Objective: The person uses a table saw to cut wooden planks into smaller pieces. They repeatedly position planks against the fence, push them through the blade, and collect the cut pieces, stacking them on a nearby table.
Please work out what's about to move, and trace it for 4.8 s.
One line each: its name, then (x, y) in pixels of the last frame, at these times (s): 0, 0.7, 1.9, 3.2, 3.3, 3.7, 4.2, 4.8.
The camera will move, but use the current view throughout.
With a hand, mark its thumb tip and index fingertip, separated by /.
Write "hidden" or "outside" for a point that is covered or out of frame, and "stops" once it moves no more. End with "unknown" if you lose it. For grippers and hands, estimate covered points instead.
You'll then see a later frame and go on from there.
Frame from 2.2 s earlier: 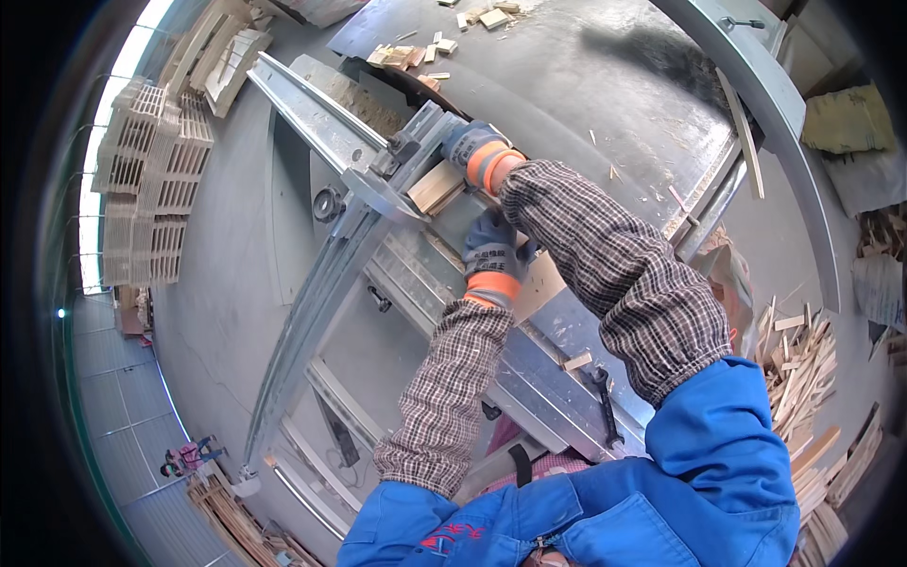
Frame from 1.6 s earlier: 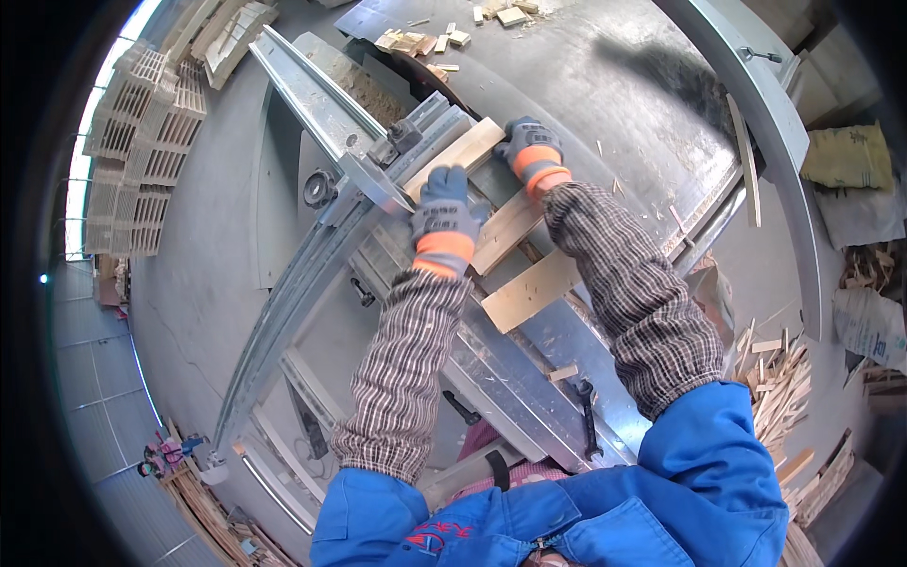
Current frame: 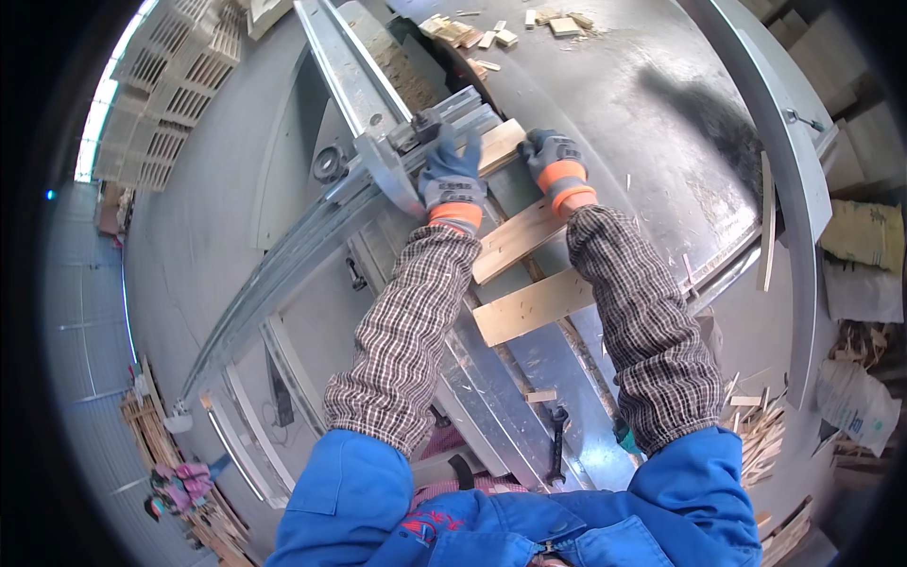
bundle of short wooden planks: (490, 147) (496, 141) (478, 148) (477, 152) (483, 151) (487, 155) (606, 154) (720, 483)
stack of short pale wooden planks: (516, 240) (516, 240) (516, 240) (516, 240) (516, 240) (516, 240) (542, 221) (557, 276)
metal sliding saw table with crosscut fence: (503, 354) (503, 354) (466, 291) (469, 297) (473, 297) (536, 336) stops
left hand: (477, 178)/(469, 133) (476, 166)/(440, 129) (326, 120)/(342, 137) (329, 124)/(347, 133) (336, 118)/(356, 126) (329, 168)/(320, 165) (525, 271)/(509, 218) (524, 310)/(521, 254)
right hand: (525, 145)/(528, 140) (487, 159)/(494, 172) (491, 147)/(497, 160) (487, 150)/(514, 156) (500, 148)/(535, 150) (508, 140)/(544, 131) (654, 178)/(647, 179) (708, 525)/(706, 515)

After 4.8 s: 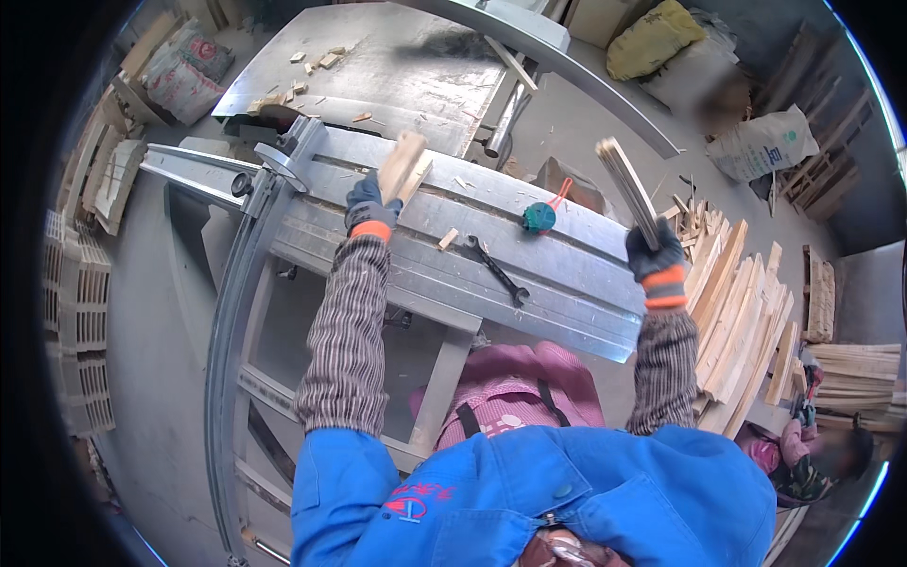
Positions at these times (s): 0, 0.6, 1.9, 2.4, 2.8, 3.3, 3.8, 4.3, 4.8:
bundle of short wooden planks: (628, 191) (753, 388) (769, 487) (787, 438) (796, 423) (803, 409) (797, 389) (802, 385) hidden
stack of short pale wooden planks: (400, 167) (386, 181) (762, 364) (777, 384) (767, 371) (780, 372) (775, 371) (775, 367) (788, 382)
left hand: (399, 205)/(374, 174) (387, 215)/(364, 190) (740, 384)/(755, 353) (768, 403)/(767, 383) (761, 391)/(754, 377) (779, 382)/(771, 379) (773, 382)/(766, 380) (778, 385)/(758, 379) (788, 401)/(777, 395)
right hand: (662, 222)/(653, 221) (743, 413)/(740, 405) (749, 501)/(747, 494) (767, 450)/(766, 445) (773, 435)/(773, 431) (784, 415)/(782, 413) (784, 392)/(779, 391) (762, 420)/(757, 420) (750, 417)/(747, 418)

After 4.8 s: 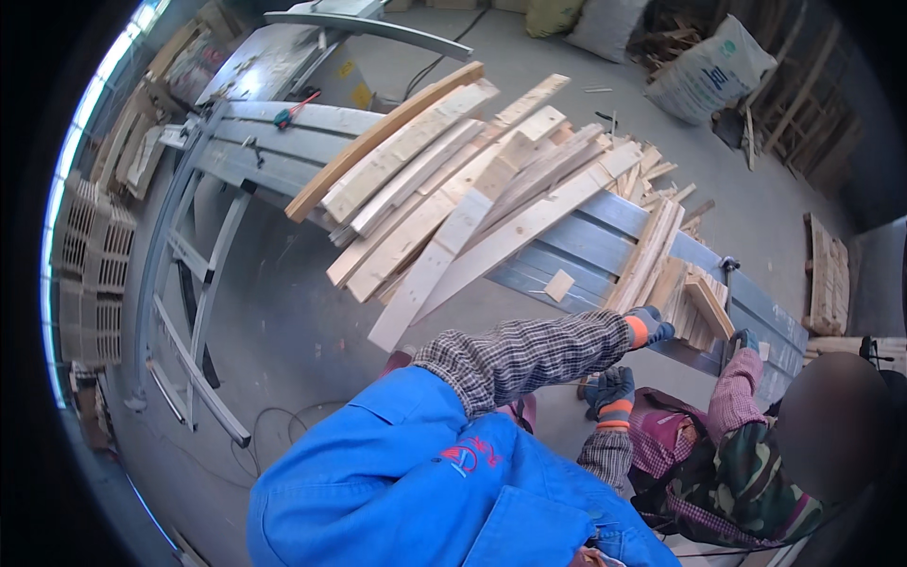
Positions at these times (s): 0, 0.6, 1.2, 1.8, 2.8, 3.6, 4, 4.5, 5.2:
long orange-brown wooden planks: (380, 133) (380, 133) (380, 133) (371, 152) (239, 157) (225, 156) (225, 153) (228, 152) (235, 143)
left hand: (668, 330)/(652, 323) (308, 269)/(311, 266) (313, 244)/(301, 231) (282, 197)/(294, 200) (185, 232)/(197, 226) (193, 205)/(192, 208) (192, 196)/(191, 203) (192, 200)/(192, 207) (190, 192)/(198, 201)
right hand: (627, 370)/(620, 370) (554, 347)/(552, 347) (385, 194)/(394, 185) (360, 142)/(375, 142) (234, 134)/(237, 143) (218, 133)/(230, 121) (207, 121)/(212, 120) (198, 143)/(198, 139) (220, 152)/(227, 159)

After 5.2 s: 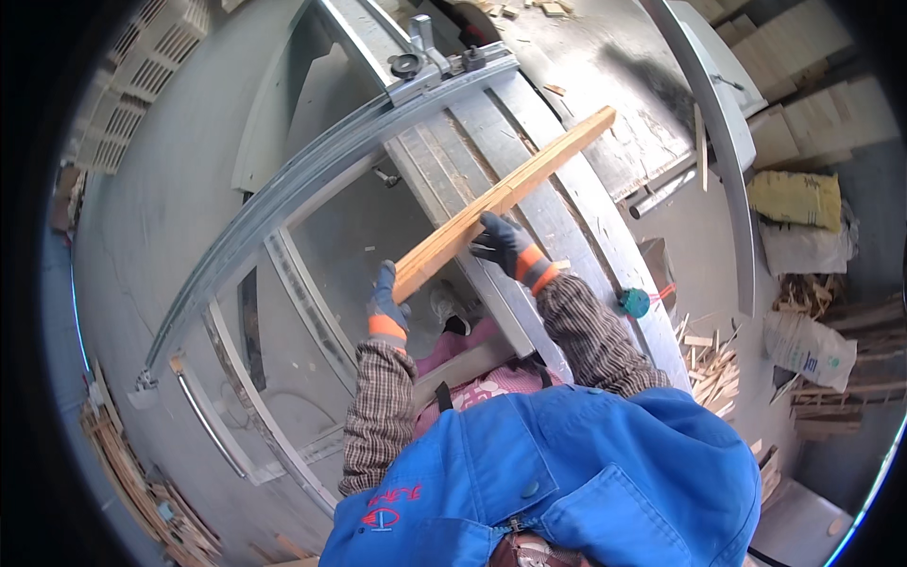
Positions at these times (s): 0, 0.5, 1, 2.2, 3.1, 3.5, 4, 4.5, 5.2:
long orange-brown wooden planks: (507, 194) (615, 250) (684, 451) outside (661, 566) (662, 563) (664, 559) (667, 552) (663, 537)
left hand: (387, 260)/(395, 275) (456, 329)/(468, 326) (552, 427)/(557, 433) (614, 559)/(611, 558) (620, 562)/(615, 559) (625, 559)/(617, 554) (622, 557)/(618, 551) (623, 548)/(612, 546) (611, 557)/(600, 552)
right hand: (487, 214)/(481, 218) (545, 272)/(559, 263) (665, 450)/(663, 435) outside/(620, 566) outside/(624, 564) outside/(626, 561) (620, 563)/(626, 557) (621, 553)/(624, 545) (625, 541)/(622, 532)

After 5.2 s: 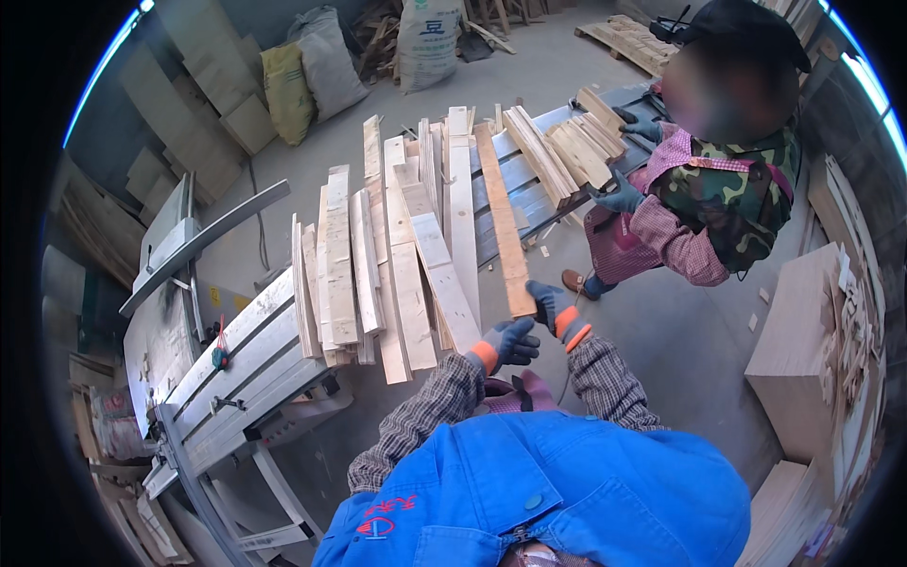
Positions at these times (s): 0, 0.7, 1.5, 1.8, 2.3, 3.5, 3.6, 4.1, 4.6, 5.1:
long orange-brown wooden planks: (503, 220) (524, 190) (524, 190) (524, 190) (524, 190) hidden hidden hidden hidden hidden
pale knotty wooden plank: (302, 288) (302, 288) (302, 288) (312, 284) (239, 321) (176, 427) (179, 436) stops
metal sliding saw table with crosscut fence: (215, 404) (215, 404) (215, 404) (215, 404) (215, 404) (215, 404) (215, 404) (215, 404) (215, 404) (215, 424)
left hand: (525, 317)/(532, 328) (423, 364)/(431, 363) (294, 447)/(301, 445) (287, 469)/(292, 467) (244, 432)/(251, 427) (192, 476)/(195, 462) (200, 478)/(203, 471) (204, 471)/(210, 471) (203, 463)/(209, 469) (205, 468)/(213, 480)
right hand: (529, 281)/(521, 285) (569, 333)/(563, 338) (309, 335)/(316, 316) (312, 315)/(321, 277) (249, 340)/(250, 318) (182, 427)/(188, 428) (183, 437)/(189, 437) (186, 440)/(197, 438) (185, 433)/(200, 426) (187, 437)/(197, 423)

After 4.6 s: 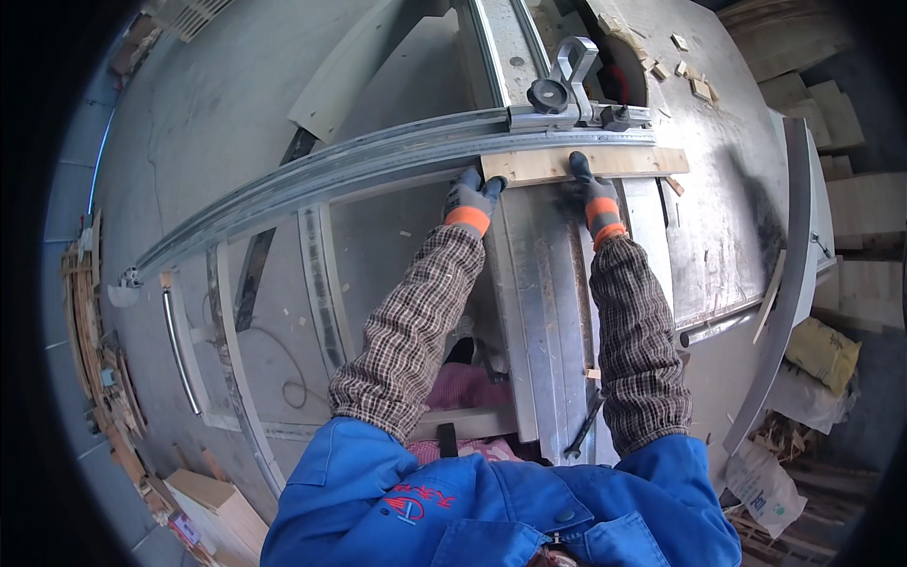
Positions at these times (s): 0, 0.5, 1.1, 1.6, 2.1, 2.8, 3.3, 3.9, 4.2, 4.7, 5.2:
pale knotty wooden plank: (584, 164) (582, 166) (593, 160) (593, 158) (593, 153) (579, 151) (588, 159) (630, 252) (680, 240) (709, 51) (659, 36)
metal sliding saw table with crosscut fence: (570, 291) (568, 285) (558, 275) (549, 276) (545, 268) (543, 261) (551, 272) (569, 268) stops
left hand: (501, 181)/(485, 173) (489, 186)/(459, 179) (511, 186)/(486, 122) (506, 183)/(482, 124) (504, 179)/(477, 120) (509, 177)/(484, 119) (519, 204)/(507, 153) (585, 324)/(565, 297) (641, 357)/(638, 333) (616, 320)/(604, 289) (615, 322)/(602, 296)
right hand: (576, 158)/(572, 180) (567, 164)/(581, 181) (591, 152)/(592, 172) (599, 148)/(599, 169) (599, 142)/(602, 159) (597, 140)/(594, 162) (598, 182)/(593, 191) (600, 295)/(589, 277) (670, 341)/(680, 292) (737, 111)/(740, 75) (695, 73)/(685, 42)

